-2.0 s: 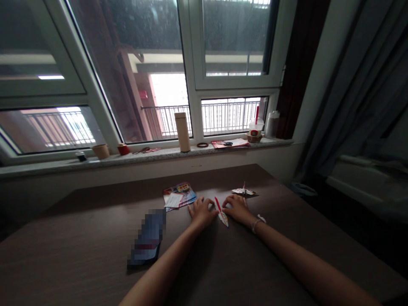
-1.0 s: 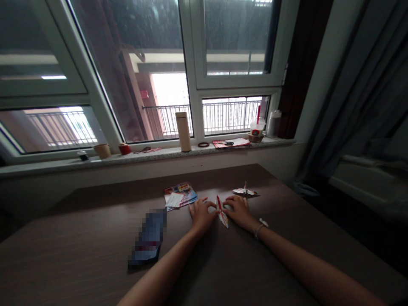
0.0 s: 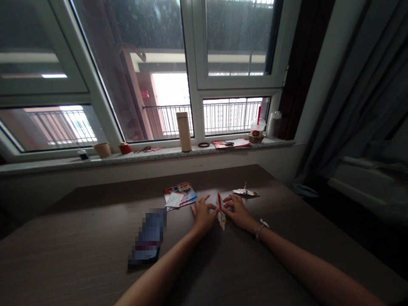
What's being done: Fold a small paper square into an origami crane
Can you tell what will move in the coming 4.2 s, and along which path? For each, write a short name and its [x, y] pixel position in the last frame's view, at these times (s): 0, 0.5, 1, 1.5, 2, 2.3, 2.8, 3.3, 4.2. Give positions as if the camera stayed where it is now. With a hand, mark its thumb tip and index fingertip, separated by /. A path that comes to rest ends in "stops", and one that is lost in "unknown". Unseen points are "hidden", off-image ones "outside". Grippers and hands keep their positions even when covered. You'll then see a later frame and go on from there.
partly folded red and white paper: [221, 212] [221, 211] [221, 211] [222, 210] [222, 209] [221, 209] [224, 204] [220, 204] [223, 214]
left hand: [217, 209]/[218, 211] [218, 208]/[219, 209] [218, 209]/[220, 211] [218, 208]/[218, 209] [217, 208]/[218, 208] [216, 207]/[217, 208] [216, 206]/[215, 205] [211, 205]/[210, 200] [216, 210]/[214, 205]
right hand: [222, 208]/[223, 211] [222, 208]/[223, 210] [221, 208]/[221, 209] [224, 207]/[223, 209] [224, 206]/[223, 206] [223, 205]/[223, 207] [227, 200]/[227, 203] [226, 206]/[226, 209] [223, 210]/[221, 211]

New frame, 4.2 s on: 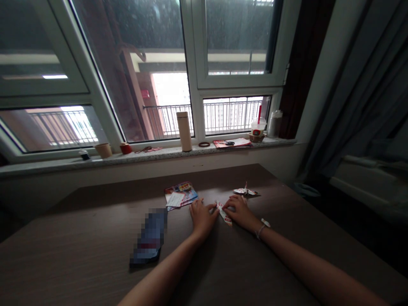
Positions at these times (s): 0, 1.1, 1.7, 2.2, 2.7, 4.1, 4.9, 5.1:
partly folded red and white paper: [224, 213] [224, 215] [224, 214] [224, 214] [223, 212] [220, 206] stops

